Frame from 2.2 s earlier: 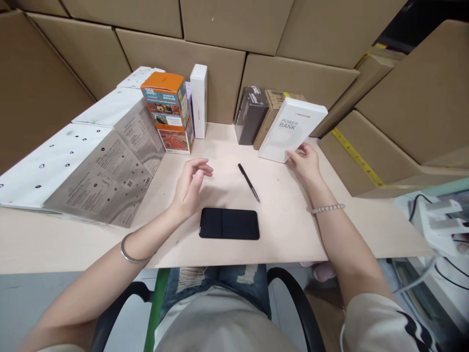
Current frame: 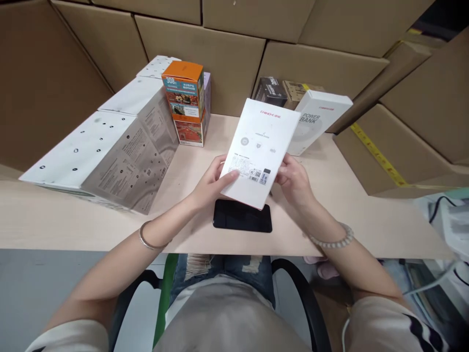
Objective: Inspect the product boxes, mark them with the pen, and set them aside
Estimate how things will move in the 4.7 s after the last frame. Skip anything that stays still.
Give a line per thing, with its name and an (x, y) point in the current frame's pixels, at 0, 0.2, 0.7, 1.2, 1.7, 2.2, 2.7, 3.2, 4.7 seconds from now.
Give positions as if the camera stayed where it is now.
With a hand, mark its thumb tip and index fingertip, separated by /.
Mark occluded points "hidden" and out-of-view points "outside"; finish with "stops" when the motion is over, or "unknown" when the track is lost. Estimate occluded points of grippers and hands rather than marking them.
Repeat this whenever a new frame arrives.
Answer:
white power bank box: (259, 154) (279, 153) (263, 179) (271, 162) (283, 155) (278, 154) (271, 159) (274, 173) (250, 150)
left hand: (238, 171)/(236, 158) (243, 177)/(238, 159) (219, 151)/(235, 156) (228, 165)/(242, 172) (239, 188)/(232, 145) (236, 180)/(236, 151) (240, 176)/(231, 152) (252, 178)/(235, 157) (198, 135)/(204, 139)
right hand: (270, 166)/(266, 153) (264, 173)/(265, 157) (264, 176)/(258, 170) (257, 191)/(248, 168) (260, 174)/(253, 158) (265, 173)/(265, 151) (258, 177)/(258, 156) (256, 173)/(254, 167) (264, 169)/(257, 162)

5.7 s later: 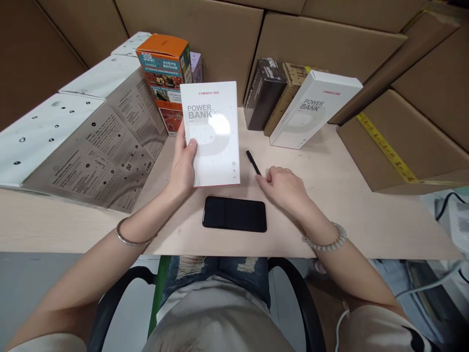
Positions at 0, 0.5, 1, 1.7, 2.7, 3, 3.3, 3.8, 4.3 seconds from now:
white power bank box: (212, 134) (233, 152) (245, 153) (245, 150) (217, 138) (210, 129) (212, 129) (215, 125) (223, 129)
black pen: (256, 167) (309, 151) (290, 194) (286, 188) (249, 173) stops
black smartphone: (234, 214) (234, 214) (234, 214) (234, 214) (234, 214) (231, 214) (230, 218) (242, 177) (263, 169)
left hand: (196, 141)/(190, 120) (230, 162)/(220, 151) (239, 178)/(222, 159) (241, 178)/(224, 158) (213, 153)/(200, 135) (212, 147)/(196, 126) (211, 148)/(197, 125) (212, 153)/(198, 125) (218, 158)/(203, 125)
right hand: (260, 175)/(266, 182) (279, 151)/(291, 167) (245, 177)/(252, 178) (245, 170)/(253, 178) (244, 183)/(258, 188) (244, 235)/(238, 202) (244, 234)/(232, 204) (242, 204)/(256, 166) (248, 202)/(285, 157)

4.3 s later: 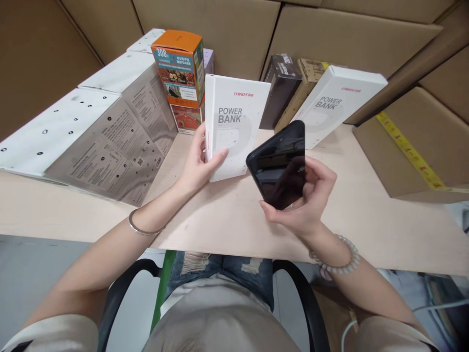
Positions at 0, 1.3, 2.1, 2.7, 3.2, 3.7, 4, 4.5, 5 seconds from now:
white power bank box: (234, 125) (223, 117) (257, 131) (315, 124) (324, 116) (337, 117) (338, 118) (334, 117) (339, 116)
black smartphone: (278, 166) (236, 200) (236, 204) stops
left hand: (227, 155)/(213, 121) (222, 151)/(203, 118) (243, 171)/(230, 135) (219, 150)/(221, 138) (222, 150)/(223, 139) (227, 154)/(222, 134) (227, 155)/(224, 139) (229, 158)/(227, 144) (224, 153)/(223, 147)
right hand: (257, 201)/(300, 156) (246, 216)/(237, 190) (251, 174)/(267, 150) (304, 150)/(308, 141) (273, 156)/(266, 140) (286, 156)/(282, 147) (301, 145)/(308, 155) (299, 150)/(322, 154) (255, 158)/(264, 160)

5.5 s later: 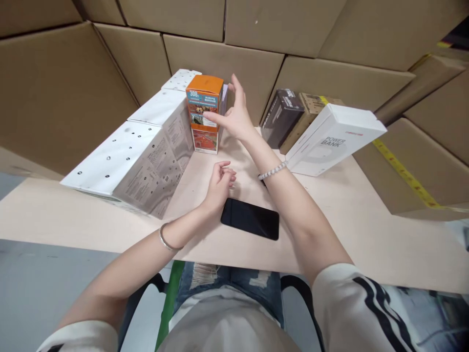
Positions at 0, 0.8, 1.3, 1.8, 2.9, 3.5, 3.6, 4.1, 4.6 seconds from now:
black pen: (284, 198) (284, 198) (284, 198) (284, 198) (284, 198) (302, 174) (324, 173) (347, 201) (348, 221)
small orange printed box: (205, 102) (257, 165) (281, 176) (272, 174) (266, 181) (256, 170) (257, 171) (256, 174) (266, 180)
left hand: (231, 172)/(228, 165) (243, 163)/(248, 157) (256, 190)/(252, 152) (254, 191)/(241, 147) (257, 183)/(251, 165) (234, 158)/(251, 158) (232, 157)/(255, 162) (236, 162)/(252, 169) (256, 187)/(242, 152)
right hand: (197, 122)/(214, 79) (265, 189)/(276, 145) (270, 200)/(280, 163) (278, 193)/(278, 156) (286, 176)/(291, 174) (285, 173)/(291, 184) (296, 175)/(302, 180) (308, 180)/(298, 184) (291, 193)/(301, 193)

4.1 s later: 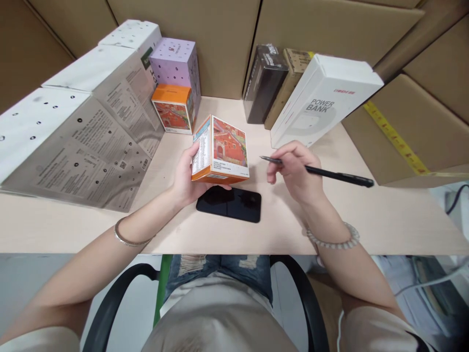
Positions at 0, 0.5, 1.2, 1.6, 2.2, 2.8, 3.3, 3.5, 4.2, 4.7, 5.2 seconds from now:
black pen: (317, 171) (321, 200) (298, 196) (299, 196) (270, 137) (249, 179) (243, 174) stops
black smartphone: (229, 203) (229, 203) (229, 203) (229, 203) (229, 203) (229, 203) (227, 202) (225, 199) (253, 156) (248, 161) (227, 197)
small orange printed box: (221, 151) (230, 157) (237, 169) (236, 169) (231, 165) (218, 151) (206, 141) (203, 140) (208, 143) stops
left hand: (203, 140)/(226, 148) (226, 168)/(212, 128) (236, 176)/(227, 139) (236, 177)/(227, 140) (229, 166)/(222, 138) (214, 148)/(207, 133) (202, 140)/(189, 125) (203, 144)/(184, 120) (216, 153)/(194, 121) (217, 153)/(195, 121) (212, 150)/(190, 119)
right hand: (281, 153)/(275, 159) (263, 170)/(276, 170) (246, 176)/(249, 180) (247, 175)/(251, 180) (253, 152)/(269, 178) (249, 182)/(263, 188) (242, 220)/(234, 195) (243, 215)/(229, 189) (240, 194)/(273, 139) (240, 196)/(266, 145) (243, 215)/(227, 183)

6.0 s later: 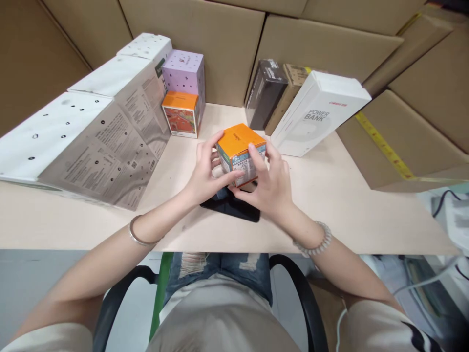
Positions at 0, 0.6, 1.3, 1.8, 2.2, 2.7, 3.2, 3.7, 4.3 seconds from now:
small orange printed box: (241, 154) (263, 131) (263, 129) (264, 126) (264, 122) stops
small orange printed box: (181, 113) (181, 113) (181, 113) (181, 113) (181, 113) (183, 114) (195, 125) (247, 151) (257, 154)
left hand: (239, 179)/(222, 132) (227, 161)/(217, 134) (217, 152)/(212, 139) (213, 153)/(213, 145) (211, 148)/(214, 150) (206, 148)/(207, 147) (197, 145)/(188, 137) (227, 161)/(228, 151) (248, 201)/(236, 154)
right hand: (229, 185)/(245, 145) (252, 149)/(268, 124) (258, 150)/(269, 124) (259, 139)/(266, 123) (241, 142)/(245, 118) (190, 133)/(191, 107) (204, 130)/(215, 105) (262, 153)/(264, 140) (251, 172)/(247, 147)

